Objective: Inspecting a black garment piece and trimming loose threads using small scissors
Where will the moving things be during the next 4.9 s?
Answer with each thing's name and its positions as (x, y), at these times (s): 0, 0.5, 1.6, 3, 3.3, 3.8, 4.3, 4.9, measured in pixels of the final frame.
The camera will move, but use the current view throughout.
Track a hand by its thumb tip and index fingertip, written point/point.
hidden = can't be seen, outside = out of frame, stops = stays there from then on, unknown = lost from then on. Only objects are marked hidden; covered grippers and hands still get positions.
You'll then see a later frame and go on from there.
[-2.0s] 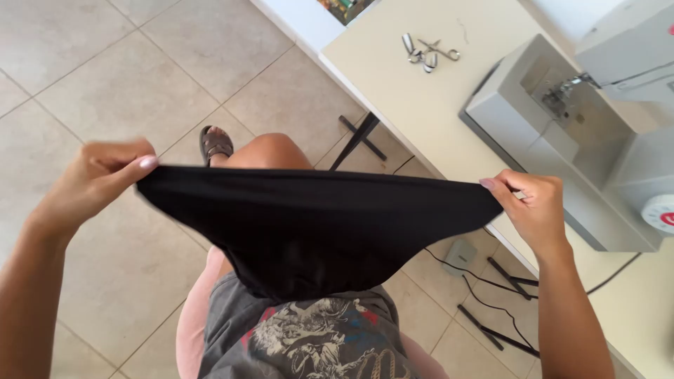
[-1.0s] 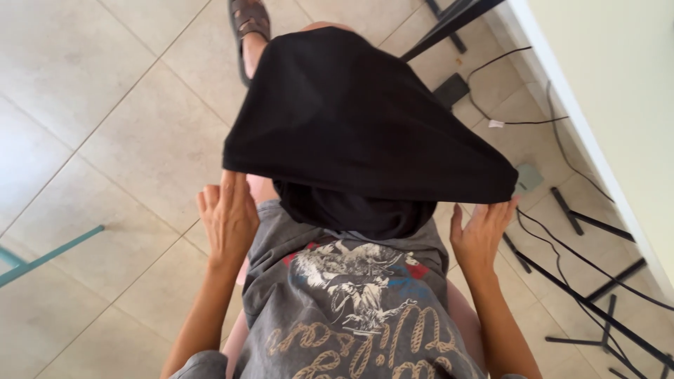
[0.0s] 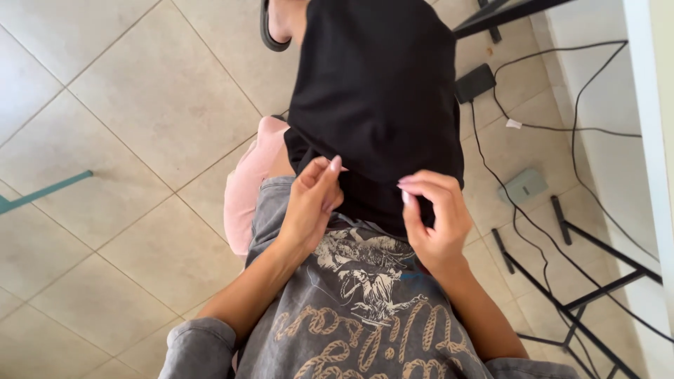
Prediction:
black garment piece: (376, 100) (370, 111) (379, 118) (386, 99) (385, 105) (387, 108) (383, 105) (392, 104)
left hand: (335, 162)/(341, 165) (360, 181)/(370, 183) (344, 181)/(340, 198) (360, 168)/(355, 197) (387, 184)/(370, 188) (376, 185)/(355, 177) (363, 183)/(344, 177) (328, 168)/(328, 168)
right hand: (406, 188)/(404, 186) (386, 180)/(391, 176) (460, 227)/(457, 241) (409, 188)/(413, 168) (397, 192)/(396, 194) (415, 196)/(410, 191) (420, 191)/(417, 186) (343, 254)/(341, 260)

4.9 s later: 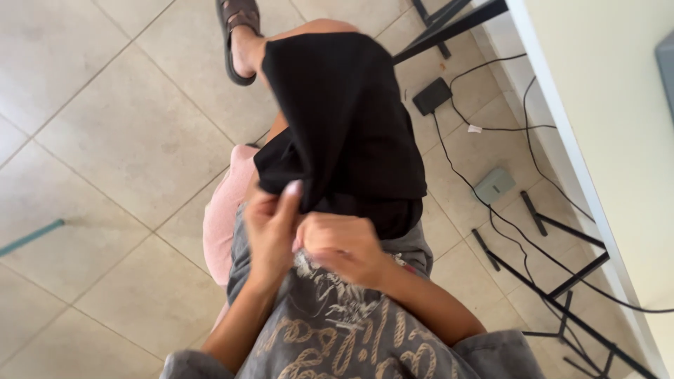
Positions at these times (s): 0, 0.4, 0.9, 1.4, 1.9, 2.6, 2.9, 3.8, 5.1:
black garment piece: (342, 121) (343, 115) (336, 112) (331, 113) (326, 115) (322, 134) (333, 143) (333, 143) (358, 143)
left hand: (296, 185)/(295, 184) (258, 171)/(265, 186) (249, 165)/(253, 167) (236, 181)/(238, 178) (235, 188)/(216, 163) (136, 185)/(134, 174) (199, 181)/(198, 163) (238, 198)/(227, 171) (377, 186)/(384, 205)
right hand: (308, 257)/(310, 265) (398, 222)/(388, 226) (366, 191)/(374, 177) (392, 184)/(400, 183) (446, 158)/(452, 144) (524, 198)/(526, 189) (488, 200)/(496, 194) (473, 203)/(488, 194) outside

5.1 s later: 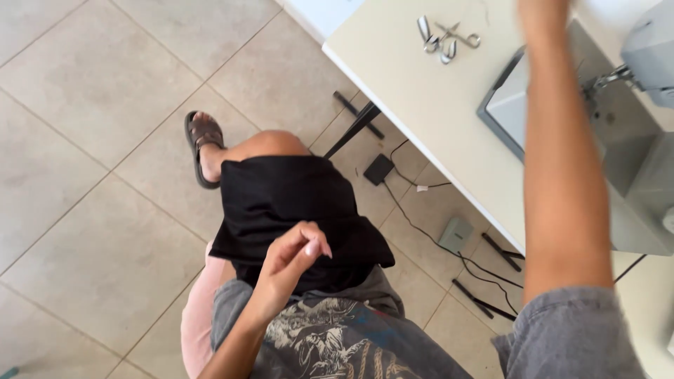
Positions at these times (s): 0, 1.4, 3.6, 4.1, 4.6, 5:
black garment piece: (295, 211) (295, 211) (295, 211) (269, 235) (283, 253) (313, 303)
left hand: (315, 241)/(325, 255) (315, 142)/(314, 156) (221, 230)/(207, 206) (224, 277)/(225, 262) (229, 245)/(217, 229) (206, 331)/(187, 341)
right hand: outside/(459, 6) (335, 111)/(319, 92) (237, 4)/outside (280, 284)/(273, 269) (358, 216)/(356, 216) (461, 213)/(458, 215)

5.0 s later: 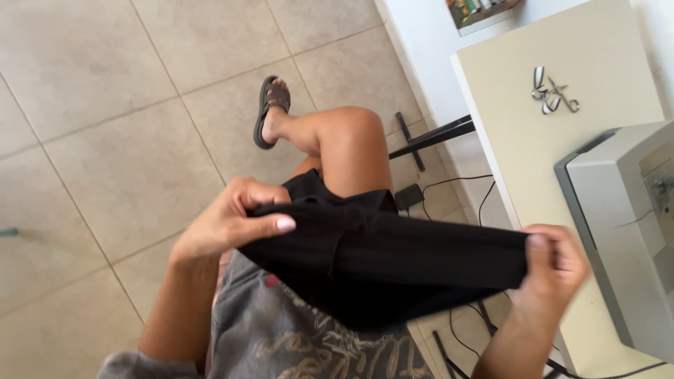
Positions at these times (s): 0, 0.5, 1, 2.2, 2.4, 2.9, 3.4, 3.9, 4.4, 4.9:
black garment piece: (379, 258) (352, 244) (350, 251) (370, 251) (370, 251) (342, 231) (339, 225) (334, 225) (335, 234) (341, 238)
left hand: (294, 231)/(268, 236) (345, 246)/(352, 247) (275, 214)/(282, 247) (386, 230)/(382, 246) (394, 241)/(389, 256) (421, 282)/(402, 259) (428, 271)/(435, 267) (429, 278)/(434, 271) (430, 270)/(441, 270) (429, 254)/(407, 278)
right hand: (540, 237)/(531, 240) (388, 252)/(383, 256) (474, 248)/(471, 266) (476, 252)/(473, 280) (452, 277)/(455, 285) (449, 263)/(448, 257) (451, 263)/(446, 261) (451, 266)/(460, 276) (452, 290)/(468, 288) (440, 271)/(450, 271)

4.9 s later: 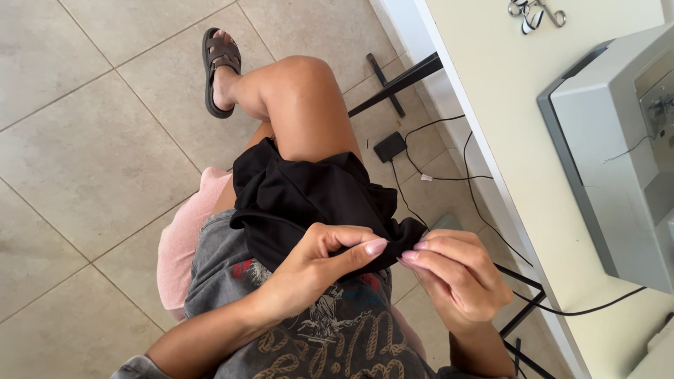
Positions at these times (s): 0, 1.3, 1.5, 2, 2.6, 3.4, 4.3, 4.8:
black garment piece: (316, 205) (297, 203) (295, 203) (296, 207) (300, 202) stops
small scissors with striped ribbon: (537, 14) (541, 6) (542, 9) (550, 1) (429, 268) (426, 268) (430, 272) (433, 290)
left hand: (384, 243)/(361, 273) (363, 227)/(358, 259) (364, 227)/(355, 258) (364, 233)/(354, 264) (374, 236)/(382, 255) (377, 239)/(381, 262) (392, 253)/(390, 267) (387, 247)/(376, 275)
right hand: (403, 253)/(413, 254) (549, 27)/(576, 12) (557, 25)/(575, 9) (548, 27)/(569, 4) (408, 267)/(424, 279) (408, 266)/(420, 284) (406, 266)/(417, 287) (423, 285)/(427, 279)

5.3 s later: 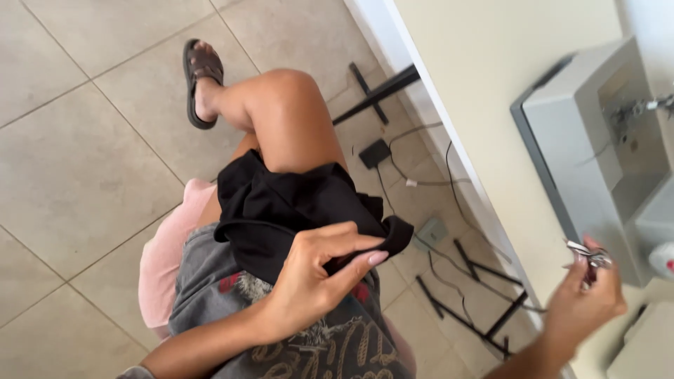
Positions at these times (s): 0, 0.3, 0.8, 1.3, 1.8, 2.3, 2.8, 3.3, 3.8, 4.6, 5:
black garment piece: (295, 208) (309, 203) (314, 205) (304, 204) (292, 204) (295, 203) (292, 206) (288, 205) (286, 206) (310, 230) (306, 219)
small scissors with striped ribbon: (590, 256) (605, 311) (611, 311) stops
left hand: (381, 256)/(389, 251) (392, 253)/(402, 247) (399, 249)/(407, 243) (388, 246)/(388, 238) (371, 235)/(368, 229) (348, 229)/(348, 219) (359, 236)/(363, 227) (360, 241)/(366, 228) (367, 242)/(369, 230) (331, 214)/(327, 203) (293, 230)/(286, 225)
right hand: (585, 255)/(587, 247) (610, 324)/(611, 314) (511, 264)/(508, 253) (395, 233)/(402, 234) (386, 214)/(389, 217) (403, 217)/(400, 217) (371, 227)/(375, 226) (379, 230)/(375, 232) (391, 233)/(387, 233) (351, 189)/(348, 190) (332, 176)/(331, 180)

